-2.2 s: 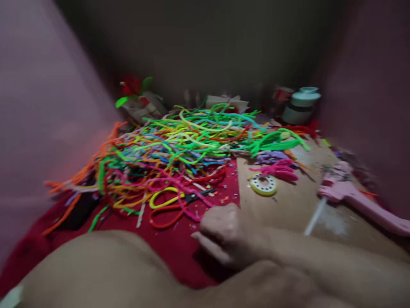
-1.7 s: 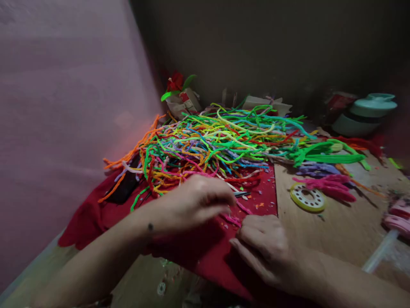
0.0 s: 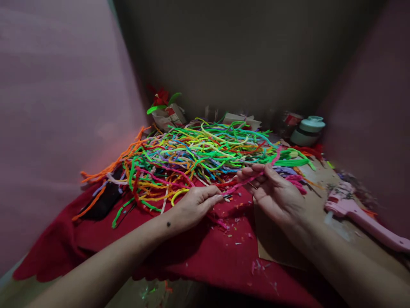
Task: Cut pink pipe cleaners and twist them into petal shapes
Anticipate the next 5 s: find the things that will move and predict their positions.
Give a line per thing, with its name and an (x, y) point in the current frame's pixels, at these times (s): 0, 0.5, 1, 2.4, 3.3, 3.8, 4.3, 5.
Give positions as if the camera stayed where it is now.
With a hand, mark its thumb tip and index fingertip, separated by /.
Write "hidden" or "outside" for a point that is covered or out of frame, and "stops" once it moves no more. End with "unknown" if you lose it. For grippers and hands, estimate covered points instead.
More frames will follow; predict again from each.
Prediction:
pink pipe cleaner: (250, 180) (256, 181) (256, 182) (268, 241) (303, 246) (294, 239) (311, 245) (288, 236)
scissors with red and yellow handles: (222, 197) (222, 197) (222, 197) (222, 197) (201, 196) (222, 167) (226, 172) (223, 172)
left hand: (223, 198)/(221, 207) (224, 194)/(221, 205) (222, 201)/(216, 212) (207, 179)/(209, 175) (192, 201)/(197, 193) (238, 190)/(229, 169) (244, 189)/(237, 174) (244, 190)/(234, 185)
right hand: (264, 162)/(258, 167) (271, 160)/(265, 159) (291, 148)/(284, 150) (252, 176)/(253, 177) (248, 182)/(249, 186) (242, 188)/(242, 194) (241, 198)/(238, 206) (239, 193)/(238, 195)

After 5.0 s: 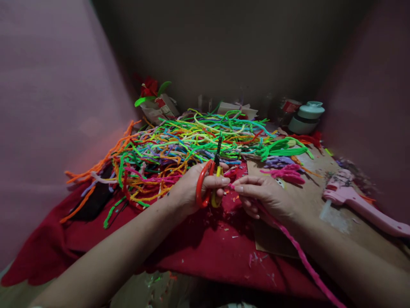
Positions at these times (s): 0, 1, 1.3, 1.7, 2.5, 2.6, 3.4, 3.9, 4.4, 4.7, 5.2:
pink pipe cleaner: (285, 232) (289, 232) (285, 225) (288, 226) (286, 230) (286, 230) (262, 218) (254, 208) (249, 207) (270, 230) (269, 228)
scissors with red and yellow handles: (216, 165) (215, 162) (222, 176) (223, 177) (223, 177) (223, 176) (193, 152) (197, 154) (187, 149) (207, 160) (212, 163)
left hand: (238, 184)/(228, 179) (221, 179)/(222, 162) (213, 187)/(224, 169) (213, 185)/(222, 170) (210, 184)/(219, 172) (212, 185)/(221, 174) (214, 163)/(203, 145) (218, 166)/(210, 153) (208, 159)/(199, 143) (228, 174)/(218, 157) (234, 179)/(223, 160)
right hand: (234, 187)/(233, 189) (238, 181)/(239, 185) (246, 170)/(245, 175) (248, 172)/(243, 176) (246, 174)/(244, 180) (245, 174)/(242, 176) (232, 192)/(231, 198) (233, 191)/(232, 198) (232, 196)/(229, 202) (233, 190)/(225, 190) (232, 188)/(234, 193)

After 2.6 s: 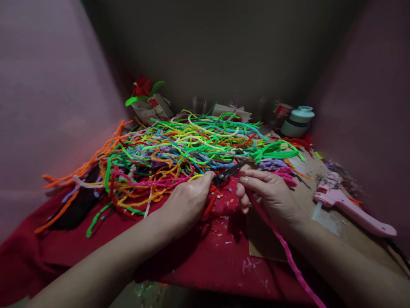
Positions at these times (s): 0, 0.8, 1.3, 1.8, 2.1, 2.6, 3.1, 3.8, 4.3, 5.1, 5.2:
pink pipe cleaner: (280, 237) (256, 224) (248, 214) (243, 213) (264, 237) (263, 235) (269, 234) (269, 234) stops
scissors with red and yellow handles: (217, 181) (186, 155) (191, 157) (180, 152) (201, 163) (206, 167) (219, 184) (217, 182) (215, 177) (217, 182) (217, 182)
left hand: (206, 190)/(215, 178) (208, 167)/(196, 148) (212, 171)/(204, 156) (202, 163)/(192, 146) (222, 178)/(212, 160) (228, 184)/(216, 164) (206, 192)/(216, 178) (204, 186)/(211, 173) (202, 186)/(209, 174) (203, 188)/(212, 174) (203, 189)/(211, 178)
right hand: (239, 179)/(236, 181) (226, 197)/(224, 203) (227, 197)/(226, 203) (225, 202)/(223, 208) (226, 195)/(219, 196) (226, 193)/(228, 198) (241, 178)/(242, 181) (241, 179)/(243, 182) (242, 177)/(243, 179) (241, 179)/(244, 183) (241, 177)/(245, 182)

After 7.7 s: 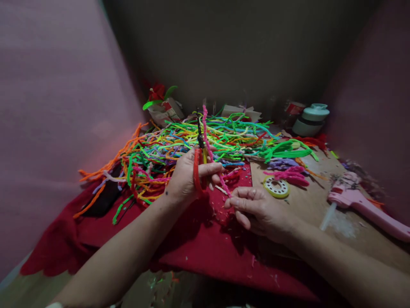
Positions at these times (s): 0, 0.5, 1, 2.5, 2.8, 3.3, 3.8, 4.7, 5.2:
pink pipe cleaner: (222, 181) (205, 165) (217, 120) (198, 136) (195, 158) (221, 150) (235, 179) (238, 185) (232, 174)
scissors with red and yellow handles: (201, 147) (176, 137) (163, 137) (223, 191) stops
left hand: (224, 165)/(217, 152) (203, 149)/(195, 135) (187, 149)/(183, 133) (222, 151)/(225, 160) (191, 128)/(192, 131) (200, 141)/(204, 141) (228, 162)/(231, 167) (239, 170)/(245, 166) (230, 161)/(231, 166)
right hand: (228, 199)/(227, 206) (234, 192)/(228, 199) (248, 175)/(241, 175) (228, 198)/(234, 210) (227, 206)/(229, 216) (250, 168)/(237, 169) (250, 168)/(242, 168) (243, 173)/(237, 179) (244, 177)/(236, 180)

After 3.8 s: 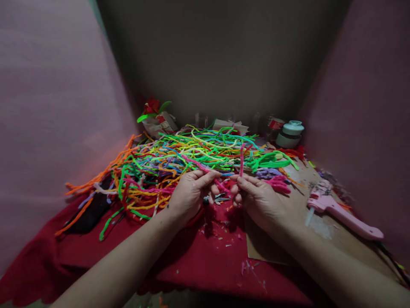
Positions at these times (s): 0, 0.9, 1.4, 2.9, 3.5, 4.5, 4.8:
pink pipe cleaner: (224, 189) (227, 195) (222, 184) (212, 175) (215, 179) stops
left hand: (218, 173)/(221, 178) (228, 180)/(233, 176) (220, 172)/(221, 177) (219, 173)/(219, 176) (229, 183)/(219, 197) (225, 180)/(217, 191) (225, 181)/(220, 193)
right hand: (237, 178)/(231, 178) (231, 183)/(226, 189) (232, 187)/(226, 190) (225, 197)/(227, 197) (221, 201)/(228, 213) (226, 202)/(230, 214) (222, 202)/(228, 222)

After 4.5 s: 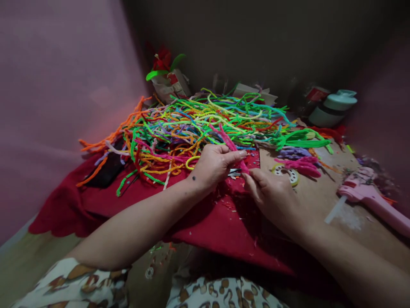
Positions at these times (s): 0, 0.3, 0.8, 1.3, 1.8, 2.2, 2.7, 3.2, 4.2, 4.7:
pink pipe cleaner: (234, 151) (235, 150) (240, 156) (243, 162) (245, 159) (241, 170) (238, 177) (251, 159) (247, 155) (245, 175)
left hand: (249, 152)/(238, 163) (248, 154)/(240, 166) (252, 155)/(241, 162) (253, 156)/(240, 162) (250, 162)/(246, 167) (243, 174)/(243, 178) (253, 172)/(237, 179) (255, 175)/(248, 178) (245, 168)/(239, 174) (247, 168)/(241, 176)
right hand: (245, 177)/(248, 189) (241, 176)/(246, 197) (244, 171)/(241, 178) (243, 171)/(238, 175) (246, 168)/(248, 177) (246, 179)/(251, 188) (257, 183)/(250, 191) (254, 180)/(257, 193) (257, 173)/(245, 159) (244, 177)/(246, 187)

